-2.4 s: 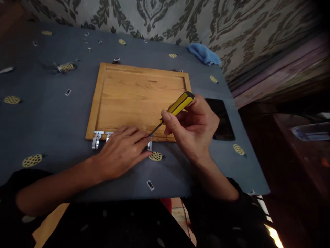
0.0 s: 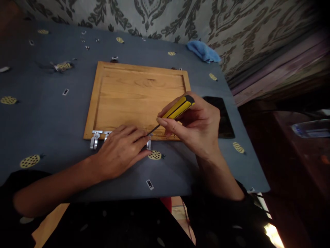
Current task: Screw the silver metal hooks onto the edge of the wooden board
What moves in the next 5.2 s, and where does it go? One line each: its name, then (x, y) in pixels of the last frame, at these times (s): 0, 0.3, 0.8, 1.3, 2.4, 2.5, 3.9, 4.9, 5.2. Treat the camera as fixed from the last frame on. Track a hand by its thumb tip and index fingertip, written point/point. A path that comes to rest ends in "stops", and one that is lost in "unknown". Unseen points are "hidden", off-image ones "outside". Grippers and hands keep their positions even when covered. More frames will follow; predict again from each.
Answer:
yellow and black screwdriver: (171, 114) (170, 115) (170, 114) (173, 113) (170, 114) (171, 114) (170, 114) (172, 115) (191, 108)
right hand: (152, 122)/(165, 116) (160, 122)/(158, 111) (153, 116)/(171, 120) (155, 114)/(170, 120) (158, 117)/(166, 118) (155, 118)/(170, 120) (154, 120)/(162, 113) (153, 119)/(171, 121) (175, 105)/(180, 112)

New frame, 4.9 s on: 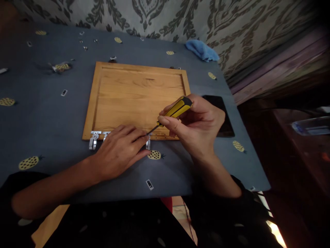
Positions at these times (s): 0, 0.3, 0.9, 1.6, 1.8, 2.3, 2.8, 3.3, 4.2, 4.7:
yellow and black screwdriver: (170, 114) (188, 107) (170, 114) (168, 114) (168, 116) (188, 107) (170, 114) (170, 116) (185, 109) (172, 115)
right hand: (151, 118)/(169, 120) (173, 104)/(178, 111) (154, 115)/(167, 119) (159, 116)/(159, 114) (154, 120)/(163, 120) (178, 104)/(176, 108) (157, 117)/(169, 125) (160, 116)/(158, 109) (179, 106)/(173, 105) (166, 112)/(162, 113)

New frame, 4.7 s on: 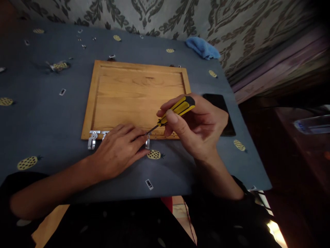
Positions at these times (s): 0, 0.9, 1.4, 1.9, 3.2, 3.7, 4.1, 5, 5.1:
yellow and black screwdriver: (171, 114) (168, 117) (171, 115) (162, 120) (186, 117) (175, 120) (174, 119) (171, 119) (171, 119)
right hand: (165, 111)/(161, 112) (151, 120)/(163, 121) (176, 92)/(169, 89) (160, 73)/(164, 94) (170, 111)/(170, 120) (156, 116)/(164, 123) (158, 118)/(159, 124) (160, 121)/(160, 119) (160, 121)/(159, 119)

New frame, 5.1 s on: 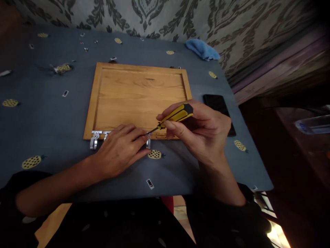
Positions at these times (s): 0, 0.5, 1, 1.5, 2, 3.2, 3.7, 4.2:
yellow and black screwdriver: (171, 119) (170, 122) (178, 118) (172, 119) (171, 121) (177, 117) (176, 117) (176, 115)
right hand: (160, 121)/(160, 119) (161, 124)/(161, 122) (171, 116)/(169, 117) (164, 119)/(162, 117) (162, 124)/(158, 114) (171, 114)/(166, 114) (169, 115)/(166, 115) (169, 112)/(166, 111)

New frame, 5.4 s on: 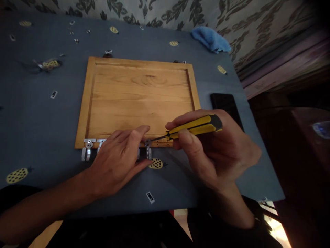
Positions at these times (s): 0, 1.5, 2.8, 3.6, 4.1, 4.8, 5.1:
left hand: (148, 155)/(150, 129) (125, 130)/(129, 109) (138, 159)/(148, 126) (138, 161)/(146, 125) (138, 161)/(143, 125) (149, 158)/(154, 130) (149, 155)/(154, 130)
right hand: (172, 134)/(172, 125) (173, 130)/(169, 129) (176, 127)/(174, 129) (175, 127)/(176, 127) (175, 127)/(173, 128) (174, 129)/(173, 128) (176, 130)/(174, 128)

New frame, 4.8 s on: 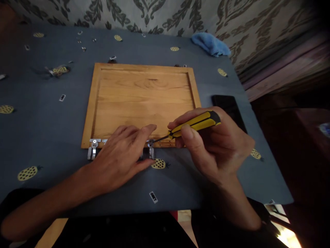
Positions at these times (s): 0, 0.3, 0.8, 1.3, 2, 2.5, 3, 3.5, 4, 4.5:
left hand: (152, 158)/(156, 130) (152, 155)/(157, 130) (152, 156)/(155, 132) (132, 139)/(133, 125) (89, 81)/(84, 71) (73, 63)/(64, 52) (84, 75)/(79, 65) (82, 72)/(76, 62) (87, 77)/(82, 67) (90, 84)/(86, 74)
right hand: (176, 128)/(175, 126) (178, 128)/(176, 127) (176, 126)/(175, 124) (177, 122)/(172, 122) (185, 122)/(174, 126) (187, 117)/(175, 124) (187, 116)/(176, 123) (185, 118)/(175, 123) (185, 116)/(175, 123) (188, 115)/(177, 123)

